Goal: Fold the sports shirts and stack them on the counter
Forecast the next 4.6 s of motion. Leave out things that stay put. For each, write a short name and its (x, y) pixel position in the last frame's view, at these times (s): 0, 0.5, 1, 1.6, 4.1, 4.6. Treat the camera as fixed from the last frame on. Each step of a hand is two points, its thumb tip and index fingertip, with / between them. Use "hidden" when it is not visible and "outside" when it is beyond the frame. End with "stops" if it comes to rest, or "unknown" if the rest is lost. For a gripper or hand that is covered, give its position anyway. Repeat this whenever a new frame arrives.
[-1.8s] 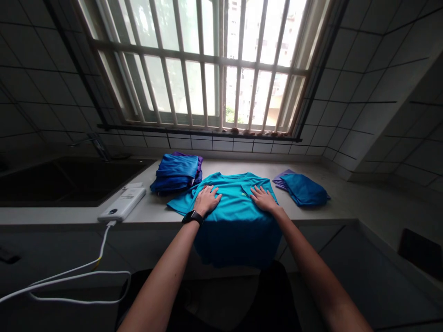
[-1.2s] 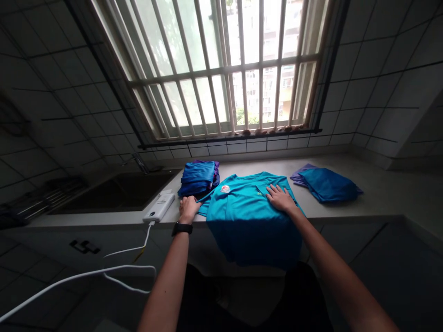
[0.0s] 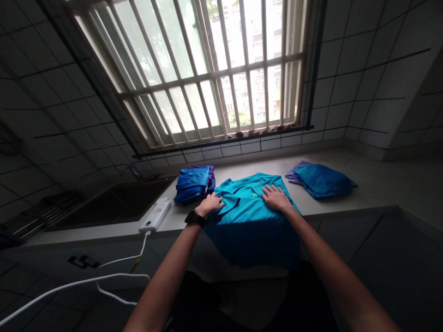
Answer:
turquoise sports shirt with green logo: (249, 216) (252, 214) (250, 212) (252, 212) (250, 204) (253, 199)
left hand: (225, 205)/(225, 202) (226, 194)/(225, 190) (227, 189)/(227, 186) (230, 189)/(231, 191) (219, 211)/(226, 198) (220, 209)/(227, 197)
right hand: (262, 195)/(262, 188) (266, 185)/(269, 179) (268, 179)/(266, 179) (275, 180)/(274, 181) (284, 208)/(282, 209) (281, 198)/(274, 196)

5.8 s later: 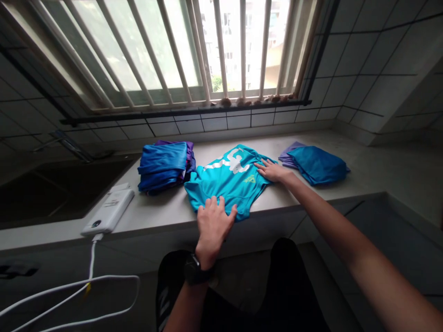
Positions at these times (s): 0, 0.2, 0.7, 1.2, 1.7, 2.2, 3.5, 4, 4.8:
turquoise sports shirt with green logo: (232, 181) (230, 182) (234, 187) (235, 196) (233, 199) (232, 187) (224, 185) (230, 183) (223, 193)
left hand: (236, 205)/(227, 199) (254, 213)/(246, 201) (210, 222)/(217, 201) (211, 225)/(226, 207) (212, 225)/(224, 211) (196, 174)/(200, 169) (201, 164)/(198, 165) (226, 184)/(220, 173) (202, 214)/(213, 208)
right hand: (257, 172)/(253, 165) (254, 163)/(246, 156) (247, 229)/(235, 208) (267, 213)/(256, 208) (265, 218)/(253, 215) (256, 161)/(252, 156) (245, 169)/(238, 171) (239, 184)/(240, 175) (246, 211)/(235, 211)

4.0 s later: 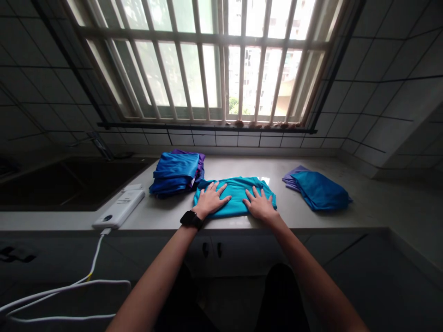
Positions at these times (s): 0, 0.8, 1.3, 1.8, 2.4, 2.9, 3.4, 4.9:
turquoise sports shirt with green logo: (235, 196) (230, 204) (230, 186) (230, 188) (203, 176) (177, 165) stops
left hand: (230, 197)/(226, 185) (205, 223)/(216, 218) (214, 178)/(217, 165) (223, 198)/(223, 184) unknown
right hand: (243, 198)/(245, 190) (246, 225)/(236, 224) (249, 183)/(250, 174) (235, 186)/(234, 185) (161, 181)/(160, 173) outside (173, 286)/(166, 253) (314, 166)/(313, 172)

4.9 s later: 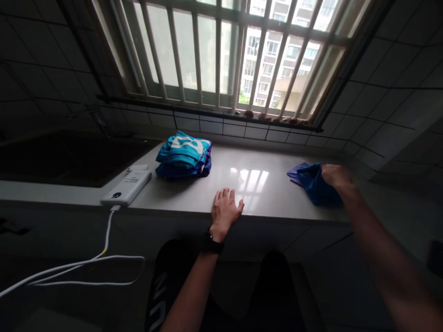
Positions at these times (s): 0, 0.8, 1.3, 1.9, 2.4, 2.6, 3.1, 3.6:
blue sports shirt with round badge: (320, 185) (254, 189) (254, 191) (253, 191) (254, 190) (259, 191) (275, 165) (265, 164)
left hand: (239, 199)/(234, 190) (237, 199)/(234, 191) (238, 200)/(234, 190) (239, 200)/(234, 195) (237, 200)/(235, 196) (237, 200)/(235, 196) (236, 199)/(233, 196) (214, 158)/(216, 159)
right hand: (321, 163)/(317, 169) (260, 179)/(262, 177) (263, 180)/(262, 178) (263, 180)/(263, 177) (263, 180)/(262, 178) (266, 161)/(264, 167) (297, 78)/(280, 99) unknown

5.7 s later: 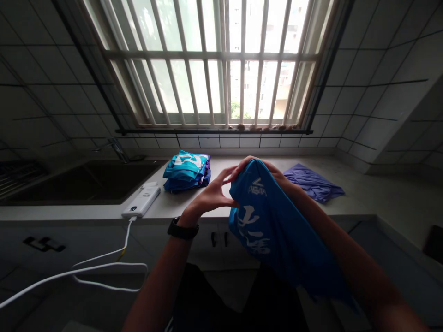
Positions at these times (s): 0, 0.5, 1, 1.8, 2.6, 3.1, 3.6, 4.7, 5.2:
blue sports shirt with round badge: (273, 226) (241, 215) (239, 214) (223, 222) (243, 227) (234, 219) (232, 197) (241, 206) (241, 205)
left hand: (244, 201)/(240, 177) (233, 172)/(219, 177) (224, 173)/(212, 166) (215, 167)/(210, 177) (245, 179)/(239, 184) (213, 175)/(211, 171) (183, 154)/(180, 157) (230, 194)/(231, 189) (230, 194)/(228, 190)
right hand: (253, 169)/(238, 171) (252, 168)/(256, 184) (255, 186)/(252, 188) (245, 224)/(242, 222) (245, 169)/(240, 165) (258, 205)/(260, 205) (271, 167)/(274, 170) (252, 187)/(254, 179) (269, 202)/(275, 202)

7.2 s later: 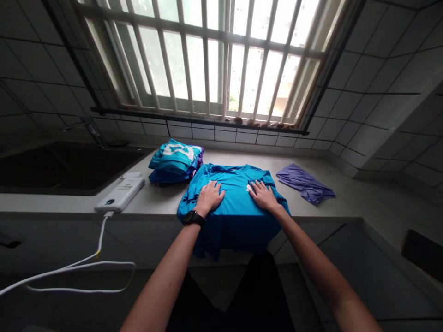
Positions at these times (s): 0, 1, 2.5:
left hand: (223, 191)/(222, 186) (181, 183)/(178, 182) (212, 184)/(210, 175)
right hand: (249, 190)/(250, 182) (248, 191)/(249, 183) (260, 182)/(259, 179)

